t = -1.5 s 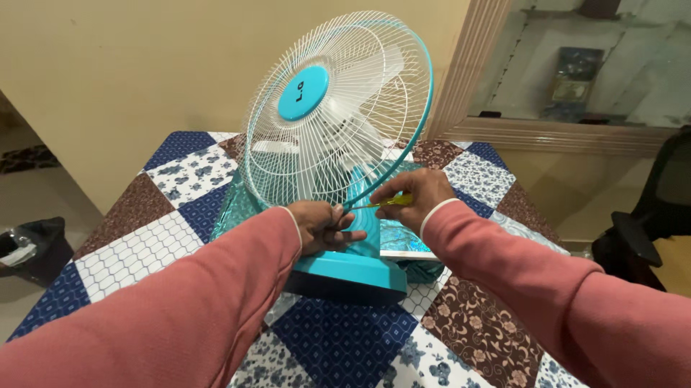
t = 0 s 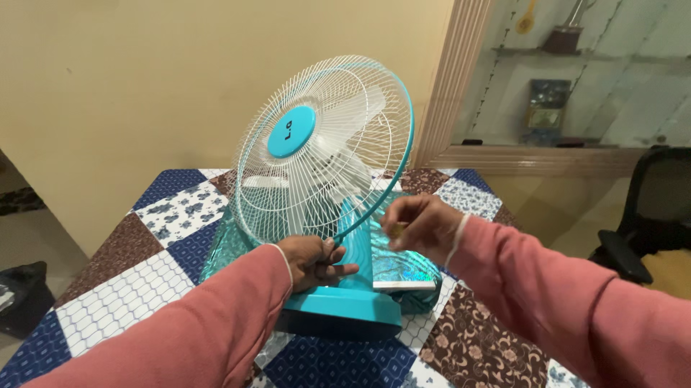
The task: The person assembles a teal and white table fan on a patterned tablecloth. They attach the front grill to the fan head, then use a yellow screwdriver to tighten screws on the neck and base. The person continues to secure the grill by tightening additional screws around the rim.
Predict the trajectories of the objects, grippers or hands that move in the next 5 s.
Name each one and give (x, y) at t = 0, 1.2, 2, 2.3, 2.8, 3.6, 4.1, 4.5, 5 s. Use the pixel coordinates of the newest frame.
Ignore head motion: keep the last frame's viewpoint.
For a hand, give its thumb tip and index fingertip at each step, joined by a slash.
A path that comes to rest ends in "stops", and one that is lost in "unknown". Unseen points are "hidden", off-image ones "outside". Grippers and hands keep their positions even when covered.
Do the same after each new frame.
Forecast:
yellow screwdriver: (396, 228) (367, 232) (368, 245) (409, 236) (558, 87) (371, 237) (371, 232) stops
right hand: (390, 242)/(389, 223) (354, 249)/(358, 244) (370, 243)/(371, 249) (408, 227)/(383, 232) (569, 103)/(510, 110) (377, 238)/(372, 230) (376, 234)/(371, 226) (375, 232)/(370, 223) (378, 228)/(372, 221)

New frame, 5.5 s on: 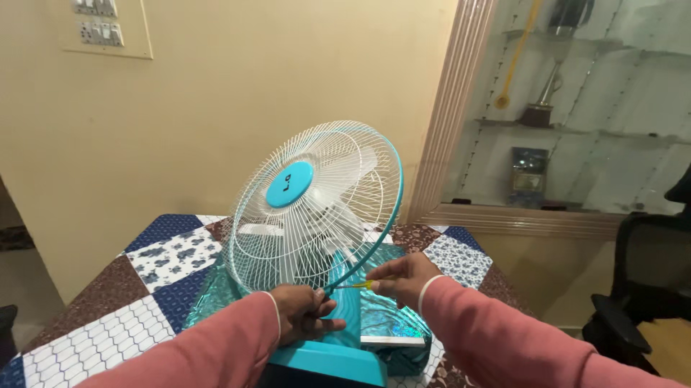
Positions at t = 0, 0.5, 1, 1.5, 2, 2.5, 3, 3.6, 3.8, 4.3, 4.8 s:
yellow screwdriver: (367, 285) (367, 285) (369, 287) (372, 282) (373, 282) (371, 278) (357, 282) (366, 280) (386, 261) (394, 286) (385, 276)
teal grill rim ring: (316, 212) (322, 209) (323, 203) (325, 205) (326, 204) (327, 204) (327, 203) (327, 204) (324, 204) (331, 202) (330, 205)
left hand: (321, 294)/(328, 300) (323, 295)/(331, 299) (323, 293)/(331, 296) (323, 295)/(330, 299) (325, 292)/(332, 299) (330, 292)/(334, 302) (325, 294)/(330, 301) (334, 293)/(339, 302) (340, 290)/(348, 298) (339, 295)/(346, 294) (333, 293)/(338, 298)
right hand: (375, 285)/(370, 279) (373, 286)/(369, 277) (376, 290)/(371, 280) (366, 287)/(367, 278) (366, 293)/(360, 281) (359, 287)/(362, 278) (354, 278)/(365, 276) (359, 271)/(371, 271) (370, 271)/(376, 262) (388, 298)/(388, 294) (345, 288)/(355, 293)

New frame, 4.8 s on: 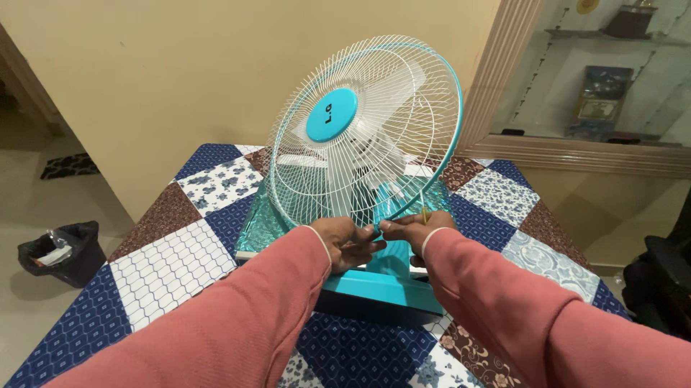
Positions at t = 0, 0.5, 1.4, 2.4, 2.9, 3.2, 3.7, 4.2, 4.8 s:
yellow screwdriver: (424, 214) (416, 222) (402, 235) (418, 217) (404, 225) (401, 224) (411, 219) stops
left hand: (368, 230)/(373, 234) (365, 234)/(367, 236) (356, 237)/(354, 239) (357, 236)/(357, 240) stops
right hand: (381, 225)/(390, 230) (387, 230)/(386, 227) (407, 245)/(406, 231) (402, 230)/(397, 218) (408, 223)/(408, 220) (406, 220)/(406, 221) (402, 227)/(405, 214) (404, 229)/(415, 207) (401, 226)/(412, 205)

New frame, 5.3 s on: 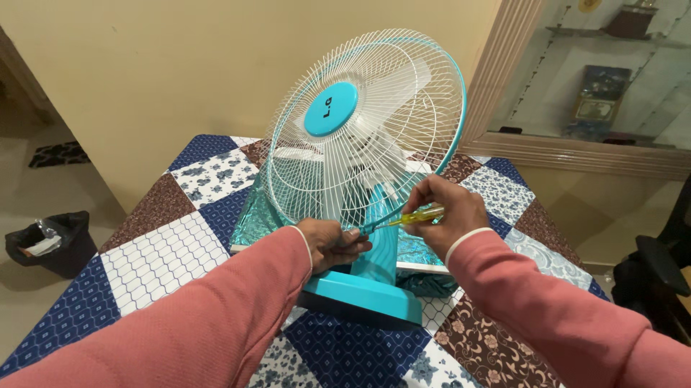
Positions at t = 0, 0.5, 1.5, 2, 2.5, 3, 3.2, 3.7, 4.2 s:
yellow screwdriver: (411, 218) (401, 226) (412, 224) (438, 203) (450, 187) (470, 166) (473, 157) (468, 161) (464, 177)
teal grill rim ring: (367, 136) (367, 136) (363, 136) (370, 138) (367, 136) (369, 137) (369, 140) (368, 138) (345, 140)
white front grill with teal cap: (352, 126) (352, 126) (347, 126) (354, 129) (351, 127) (353, 128) (353, 130) (354, 130) (338, 136)
teal and white table fan: (377, 199) (377, 199) (373, 200) (379, 203) (377, 201) (372, 207) (373, 208) stops
left hand: (355, 232)/(363, 237) (354, 234)/(361, 237) (351, 235)/(354, 241) (337, 224)/(346, 231) (347, 228)/(350, 229) (296, 191)/(317, 221) (309, 191)/(314, 214) (324, 204)/(326, 222) (321, 217)/(321, 229)
right hand: (402, 223)/(413, 206) (397, 221)/(410, 213) (406, 236)/(405, 215) (405, 204)/(419, 212) (410, 195)/(428, 202) (431, 172)/(439, 173) (432, 166)/(442, 166) (422, 165)/(448, 168) (425, 185)/(447, 187)

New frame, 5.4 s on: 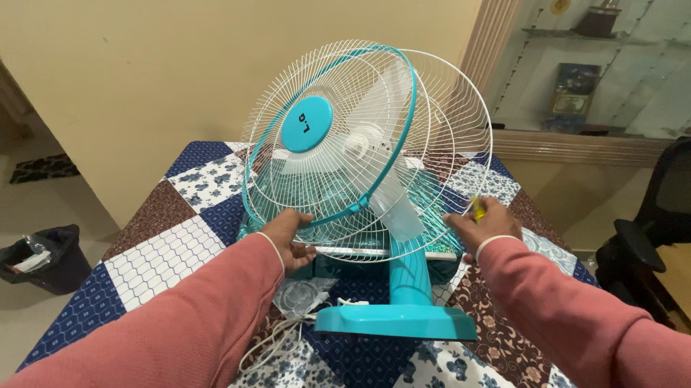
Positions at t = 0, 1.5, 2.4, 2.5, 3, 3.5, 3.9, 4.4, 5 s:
yellow screwdriver: (477, 210) (401, 162) (441, 143) (433, 142) (425, 146) (432, 146) (433, 157) (421, 185) (424, 190)
teal grill rim ring: (329, 137) (327, 127) (360, 88) (346, 88) (303, 169) (291, 180) (290, 183) (302, 173) (294, 167)
left hand: (309, 216)/(300, 229) (295, 199)/(294, 211) (354, 169)/(310, 146) (386, 185)/(356, 157) (399, 201)/(388, 166) (394, 195)/(394, 186) (380, 184)/(389, 194) (381, 182)/(394, 171) (372, 182)/(387, 189)
right hand: (451, 216)/(471, 211) (374, 173)/(373, 171) (406, 154)/(404, 147) (401, 155)/(395, 145) (396, 158)/(385, 147) (401, 164)/(393, 152) (398, 184)/(390, 163) (392, 205)/(392, 189) (419, 174)/(400, 174)

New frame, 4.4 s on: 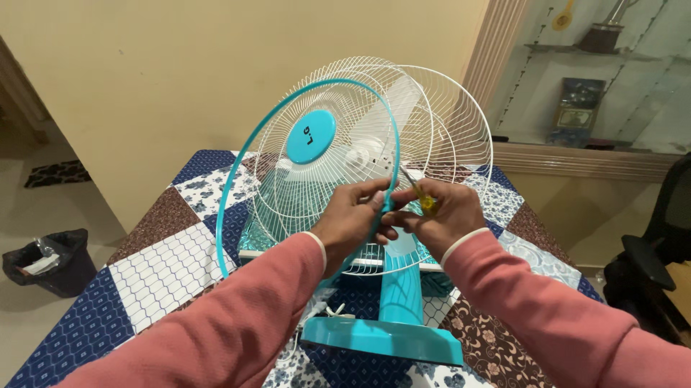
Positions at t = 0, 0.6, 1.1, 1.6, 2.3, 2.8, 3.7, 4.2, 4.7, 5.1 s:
yellow screwdriver: (423, 197) (426, 203) (440, 172) (436, 173) (434, 174) (434, 173) (451, 176) (445, 173) stops
teal grill rim ring: (309, 183) (302, 177) (315, 162) (316, 164) (316, 167) (318, 169) (326, 175) (325, 177) stops
left hand: (385, 193)/(398, 183) (376, 193)/(390, 200) (383, 195)/(399, 202) (383, 195)/(399, 202) (382, 195)/(399, 202) (386, 199)/(402, 209) (404, 207)/(419, 218) stops
right hand: (395, 216)/(395, 201) (422, 186)/(403, 187) (450, 169)/(448, 152) (441, 170)/(444, 152) (440, 175)/(438, 151) (437, 172)/(440, 148) (451, 162)/(456, 149) (450, 159)/(453, 134) (445, 152)/(445, 132) (443, 156)/(443, 132)

